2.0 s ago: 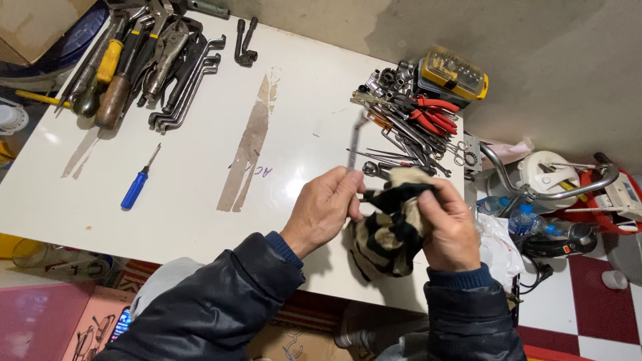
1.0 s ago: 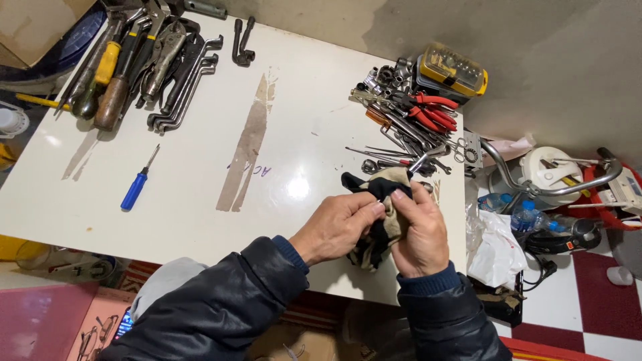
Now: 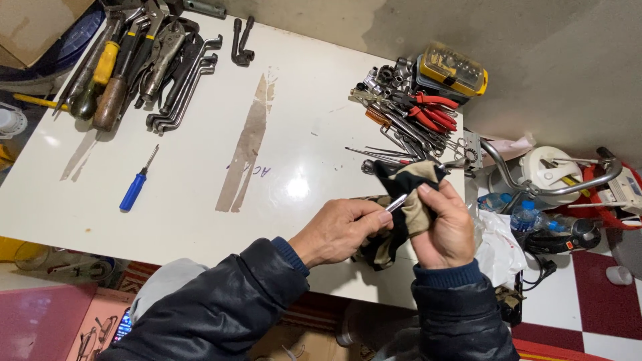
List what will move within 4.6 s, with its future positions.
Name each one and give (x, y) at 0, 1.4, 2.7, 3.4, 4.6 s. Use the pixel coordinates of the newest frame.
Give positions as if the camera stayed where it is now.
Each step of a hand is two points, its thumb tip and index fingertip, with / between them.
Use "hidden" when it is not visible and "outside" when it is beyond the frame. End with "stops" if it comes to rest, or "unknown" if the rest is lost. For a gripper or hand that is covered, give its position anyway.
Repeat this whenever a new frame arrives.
chrome offset ring wrench: (400, 201) (412, 209) (403, 197) (413, 207) (417, 187)
black and beige striped cloth: (406, 209) (419, 208) (397, 210) (418, 210) (392, 220)
left hand: (390, 211)/(387, 228) (390, 223)/(385, 230) (384, 200)/(381, 218) (389, 222)/(383, 225) (382, 198)/(384, 216)
right hand: (420, 187)/(422, 173) (450, 176)/(442, 170) (414, 181)/(402, 172) (451, 175)/(440, 167) (405, 197)/(397, 186)

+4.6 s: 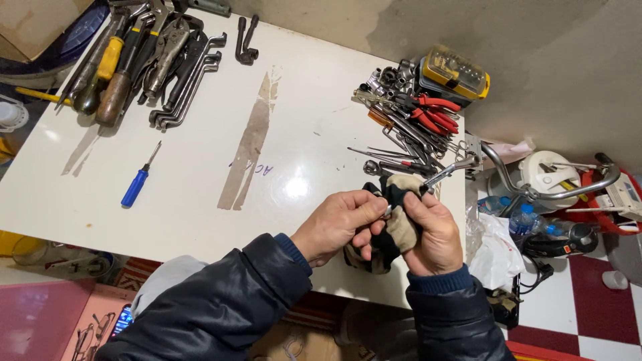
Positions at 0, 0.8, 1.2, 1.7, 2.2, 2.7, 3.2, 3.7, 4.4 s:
chrome offset ring wrench: (421, 189) (418, 183) (417, 210) (417, 182) (401, 212) (414, 179) (402, 206) (403, 212) (387, 210)
black and beige striped cloth: (395, 221) (389, 223) (426, 209) (388, 225) (412, 212) (396, 222) (421, 206) (411, 222) (402, 223)
left hand: (386, 199)/(387, 217) (385, 201)/(382, 215) (394, 218)/(390, 230) (385, 208)/(380, 214) (390, 222)/(383, 225) (387, 220)/(387, 219) (387, 232)/(390, 231) (386, 230)/(394, 230) (380, 222)/(379, 227)
right hand: (408, 198)/(401, 187) (398, 200)/(394, 186) (458, 177)/(446, 165) (395, 195)/(392, 188) (434, 177)/(430, 183) (395, 197)/(395, 201) (454, 173)/(442, 191) (446, 183)/(448, 180) (417, 188)/(419, 180)

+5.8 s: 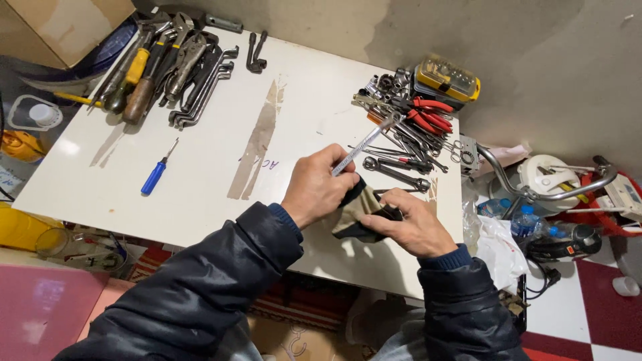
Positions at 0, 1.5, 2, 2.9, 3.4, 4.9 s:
chrome offset ring wrench: (353, 153) (345, 187) (356, 190) (381, 188) (376, 192) (376, 183)
black and beige striped cloth: (359, 213) (368, 187) (381, 189) (401, 166) (392, 173) (402, 194)
left hand: (357, 179)/(352, 169) (336, 190)/(330, 201) (349, 198)/(347, 206) (371, 192)/(381, 202) (373, 194)/(377, 204) (360, 192)/(360, 202)
right hand: (363, 220)/(378, 219) (372, 197)/(364, 180) (376, 184)/(386, 167) (403, 153)/(423, 145) (395, 164)/(406, 151) (415, 167)/(407, 160)

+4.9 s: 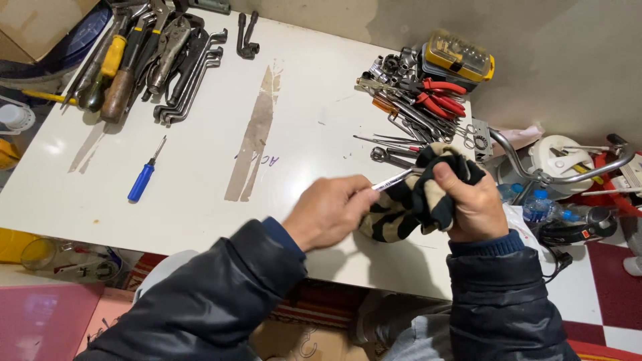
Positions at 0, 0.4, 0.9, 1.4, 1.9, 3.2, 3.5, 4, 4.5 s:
chrome offset ring wrench: (390, 182) (375, 188) (390, 187) (384, 188) (392, 184) (401, 189) (396, 191) (402, 185) (394, 190)
black and beige striped cloth: (421, 194) (408, 213) (418, 194) (397, 162) (419, 170) (422, 172) (423, 177) (420, 173) (420, 180)
left hand: (373, 193)/(373, 203) (356, 187)/(350, 195) (380, 204)/(385, 203) (385, 199)/(393, 197) (386, 203)/(392, 198) (386, 192)/(403, 198) (390, 200)/(396, 204) (383, 194)/(403, 203) (383, 198)/(396, 203)
right hand: (437, 162)/(426, 154) (408, 189)/(404, 189) (436, 152)/(422, 168) (397, 164)/(413, 144) (441, 147)/(443, 141) (439, 155)/(450, 144) (405, 161)/(427, 147) (433, 152)/(435, 142) (412, 158)/(425, 149)

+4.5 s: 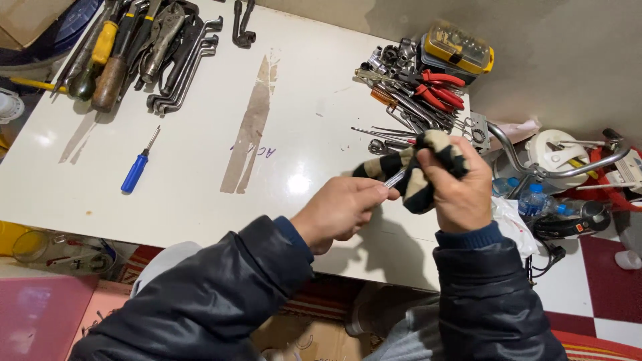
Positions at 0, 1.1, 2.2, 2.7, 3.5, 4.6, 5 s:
chrome offset ring wrench: (393, 180) (403, 184) (406, 152) (405, 159) (392, 174) (402, 159) (391, 174)
black and beige striped cloth: (419, 170) (429, 164) (395, 177) (400, 179) (410, 177) (394, 194) (405, 186)
left hand: (382, 189)/(395, 194) (394, 193)/(411, 202) (386, 179)/(394, 191) (387, 189)/(393, 194) (372, 173)/(386, 190) (375, 167)/(383, 190) (376, 174)/(384, 198)
right hand: (411, 149)/(425, 139) (462, 135)/(441, 131) (399, 155)/(407, 149) (398, 155)/(397, 151) (427, 144)/(417, 138) (384, 166)/(388, 160) (403, 144)/(400, 145)

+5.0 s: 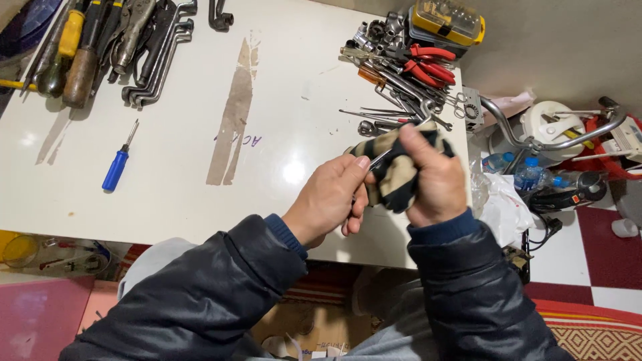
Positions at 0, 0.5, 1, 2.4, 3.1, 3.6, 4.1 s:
chrome offset ring wrench: (380, 157) (400, 155) (385, 156) (377, 188) (370, 181) (347, 150) (328, 134)
black and beige striped cloth: (395, 168) (415, 161) (405, 167) (407, 184) (402, 182) (373, 190) (390, 165)
left hand: (365, 157)/(375, 182) (378, 165)/(371, 182) (363, 156)/(373, 180) (364, 195)/(351, 197) (355, 181)/(332, 199) (334, 147)/(344, 138) (338, 157)/(339, 173)
right hand: (391, 125)/(388, 126) (426, 121)/(412, 121) (415, 127)/(403, 126) (403, 141)/(415, 155) (407, 127)/(418, 134) (380, 136)/(384, 151) (423, 119)/(410, 123)

